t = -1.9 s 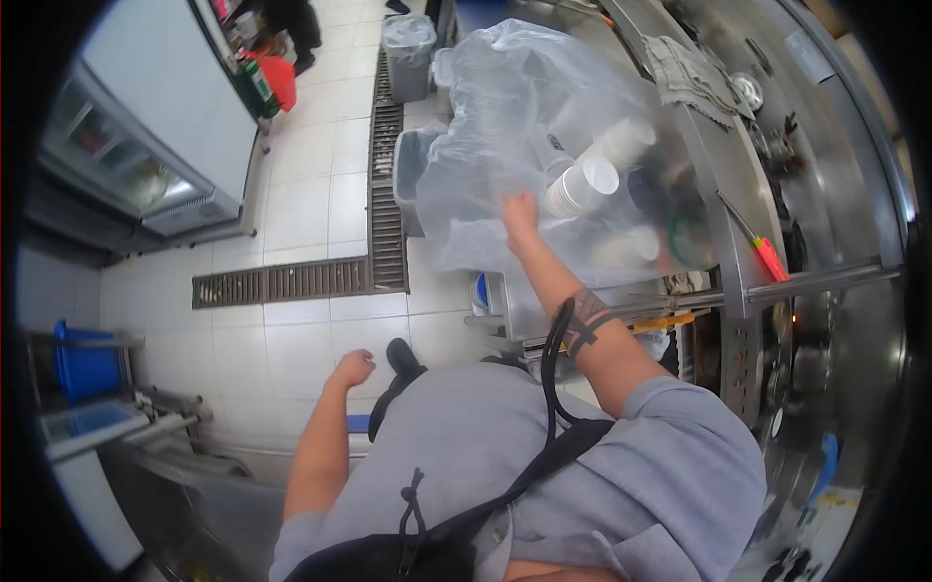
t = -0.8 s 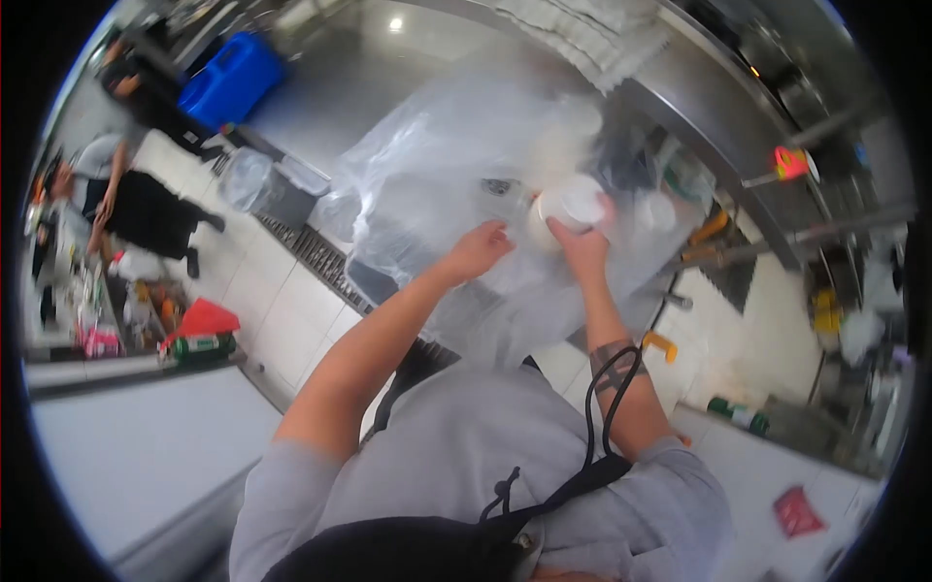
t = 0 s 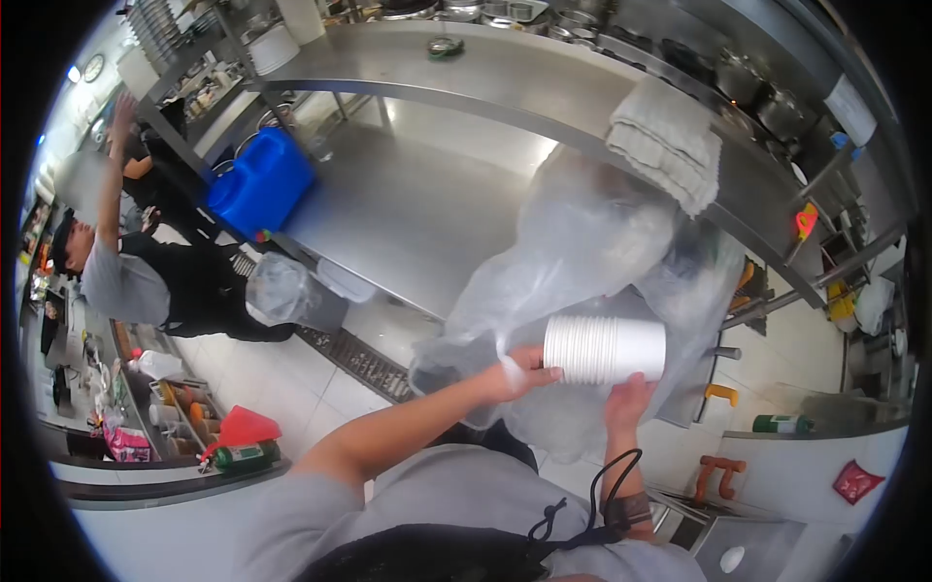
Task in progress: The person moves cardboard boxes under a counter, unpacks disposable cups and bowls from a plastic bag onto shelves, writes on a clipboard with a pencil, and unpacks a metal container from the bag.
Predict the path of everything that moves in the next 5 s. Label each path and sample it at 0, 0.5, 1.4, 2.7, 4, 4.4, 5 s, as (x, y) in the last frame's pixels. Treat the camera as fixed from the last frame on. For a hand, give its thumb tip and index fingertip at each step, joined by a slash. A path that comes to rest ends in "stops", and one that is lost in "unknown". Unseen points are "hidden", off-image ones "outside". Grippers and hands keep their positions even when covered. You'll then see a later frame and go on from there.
stack of white disposable bowls: (604, 351) (362, 247) (300, 33) (329, 11) stops
large translucent plastic bag: (575, 276) (575, 276) (575, 276) (562, 285) hidden (573, 288) (558, 263)
left hand: (561, 376)/(570, 359) (333, 290)/(333, 254) (290, 75)/(273, 53) (207, 208)/(223, 203) unknown
right hand: (637, 371)/(654, 347) (330, 288)/(376, 220) (253, 48)/(281, 5) (549, 297)/(574, 295) unknown

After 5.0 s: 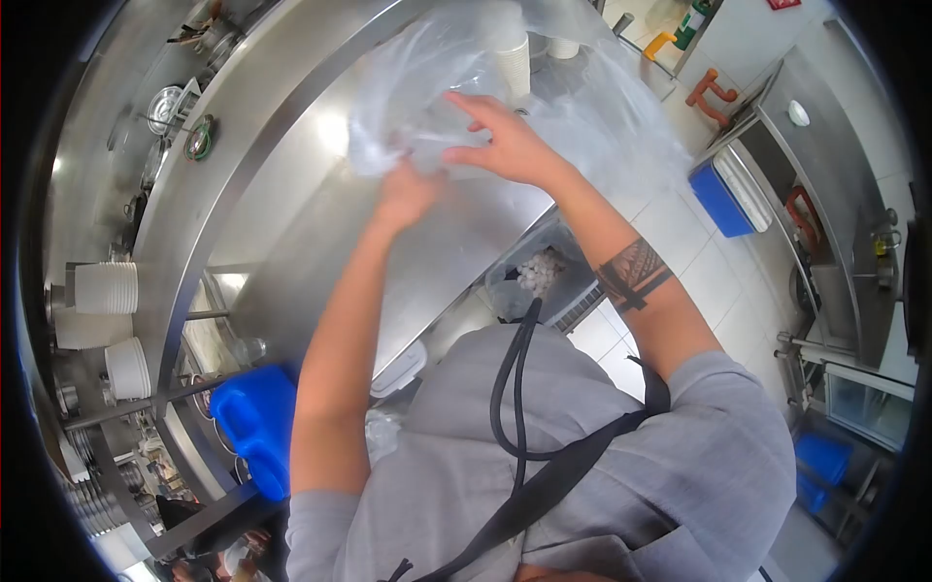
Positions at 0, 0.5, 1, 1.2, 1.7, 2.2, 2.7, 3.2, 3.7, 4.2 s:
large translucent plastic bag: (502, 102) (491, 117) (490, 117) (479, 114) (468, 138) (458, 147) (325, 269) stops
wrapped pack of clear plastic containers: (469, 84) (469, 84) (456, 81) (452, 81) (447, 98) (433, 65) (65, 371) hidden hidden hidden
left hand: (440, 185)/(422, 157) (489, 222)/(496, 200) (427, 150)/(391, 114) (374, 117)/(329, 101) (397, 192)/(371, 160) (365, 222)/(352, 185) (182, 410)/(121, 422) unknown
right hand: (452, 154)/(451, 100) (490, 97)/(500, 64) (468, 96)/(474, 63) (460, 101)/(465, 69) (465, 118)/(471, 83) (512, 61)/(530, 12) unknown

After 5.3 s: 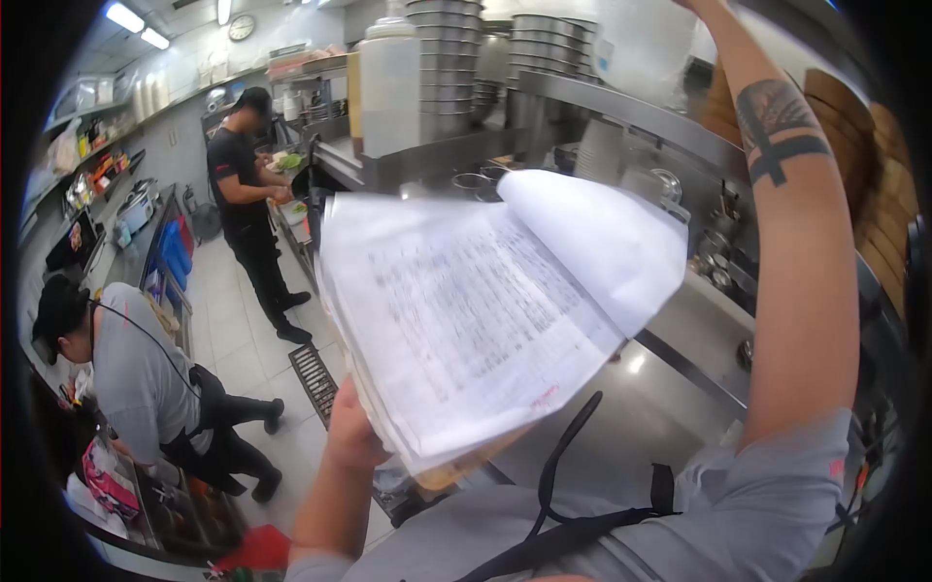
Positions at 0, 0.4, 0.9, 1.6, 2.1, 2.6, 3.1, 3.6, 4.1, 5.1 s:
wrapped pack of clear plastic containers: (652, 51) (635, 37) hidden hidden hidden hidden hidden hidden hidden hidden
wooden clipboard with papers: (473, 320) (441, 326) (431, 382) (336, 440) (245, 409) (215, 334) (221, 289) (188, 255) (176, 241) (170, 214)
yellow pencil on a string: hidden hidden (532, 420) hidden hidden hidden hidden hidden (186, 219) (165, 202)
left hand: (384, 406)/(400, 350) (365, 388)/(374, 341) (360, 463)/(367, 424) (315, 525)/(316, 491) (264, 475)/(260, 452) (187, 391)/(195, 381) (207, 312)/(209, 308) (181, 278)/(180, 278) (171, 259)/(171, 259) (166, 229)/(166, 231)
right hand: outside (637, 18)/outside (615, 247)/(616, 249) (400, 560)/(345, 509) (298, 443)/(300, 439) (250, 348)/(248, 339) (264, 275)/(265, 274) (228, 268)/(231, 268) (182, 221)/(178, 219) (172, 214)/(169, 210)

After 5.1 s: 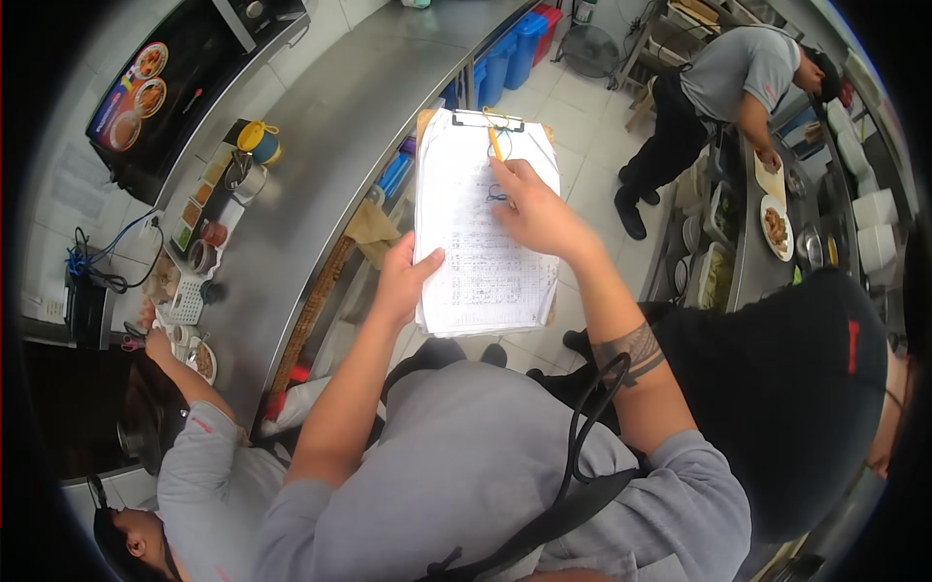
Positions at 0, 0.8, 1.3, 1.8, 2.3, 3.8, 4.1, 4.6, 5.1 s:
wooden clipboard with papers: (488, 223) (495, 90) (460, 101) (434, 130) (426, 125) hidden hidden hidden hidden
yellow pencil on a string: (497, 148) (503, 79) (445, 106) hidden hidden hidden hidden hidden hidden
left hand: (443, 251)/(445, 234) (470, 122)/(472, 119) (451, 137)/(445, 153) (485, 291)/(484, 306) (453, 330)/(448, 339) (489, 563)/(495, 556) outside outside outside
right hand: (503, 207)/(499, 162) (525, 101)/(531, 68) (505, 128)/(496, 130) (442, 119)/(444, 120) (429, 174)/(429, 177) outside/(392, 578) (365, 577)/(362, 570) outside outside

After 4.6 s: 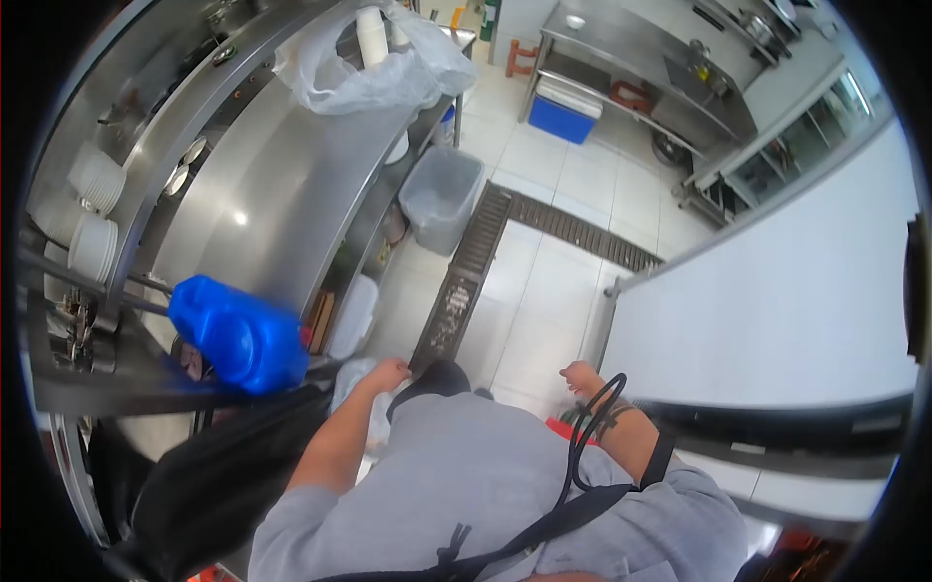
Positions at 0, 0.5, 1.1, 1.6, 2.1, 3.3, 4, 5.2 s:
tall stack of white paper cups: (371, 35) (371, 35) (378, 26) (371, 58) (363, 68) (91, 170) (74, 185) (74, 185)
left hand: (409, 374)/(406, 372) (419, 109)/(416, 108) (384, 8)/(356, 12) (386, 58)/(357, 68) (391, 75)/(355, 87) unknown
right hand: (561, 376)/(565, 378) (524, 206)/(525, 211) (460, 74)/(457, 78) (395, 39)/(389, 42) (378, 36)/(369, 33) (345, 139)/(335, 145) (423, 71)/(418, 77) (395, 19)/(396, 11)

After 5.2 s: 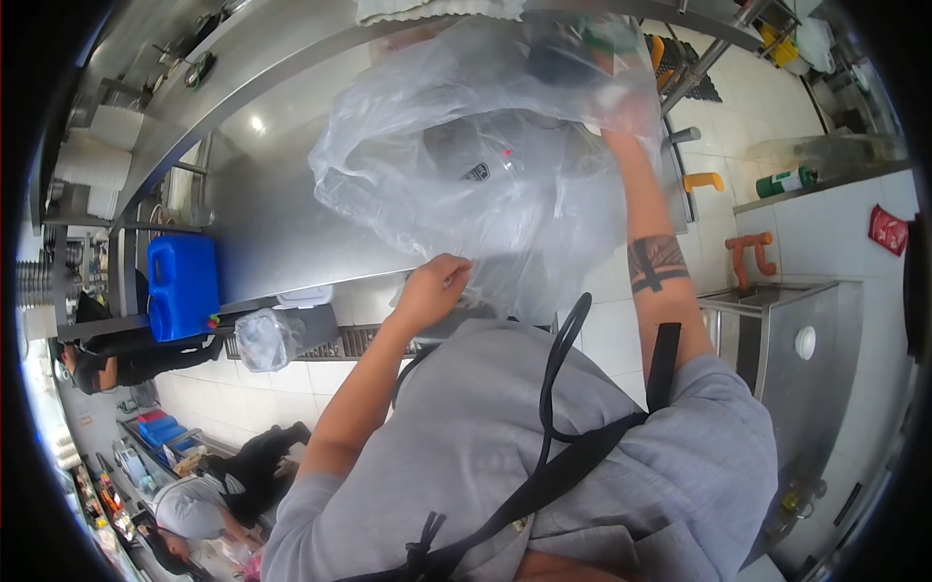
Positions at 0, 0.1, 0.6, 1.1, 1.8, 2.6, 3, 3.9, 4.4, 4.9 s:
large translucent plastic bag: (488, 167) (487, 166) (487, 162) (487, 162) (487, 162) (487, 162) (487, 162) (465, 157) (476, 173) (470, 152)
short stack of white paper cups: (620, 111) (616, 111) (594, 155) (350, 215) (90, 206) (134, 103) (109, 142) stops
round metal container with dark items inside: (561, 61) (561, 61) (561, 61) (561, 61) (561, 61) (561, 61) (561, 61) (561, 61) (533, 115) (369, 210)
left hand: (465, 275)/(467, 266) (459, 279)/(461, 270) (457, 284)/(461, 275) (382, 268)/(325, 230) (92, 214)/(78, 212) (120, 84)/(113, 86) (105, 109)/(108, 89) (372, 132)/(338, 92) (431, 183)/(413, 140) (343, 226)/(348, 217)
right hand: (592, 91)/(618, 77) (592, 106)/(615, 96) (577, 196)/(595, 173) (346, 293)/(362, 214) (317, 344)/(330, 318) (364, 355)/(385, 340) (384, 303)/(399, 289) (589, 73)/(606, 60) (567, 108)/(565, 114) (485, 189)/(482, 176)

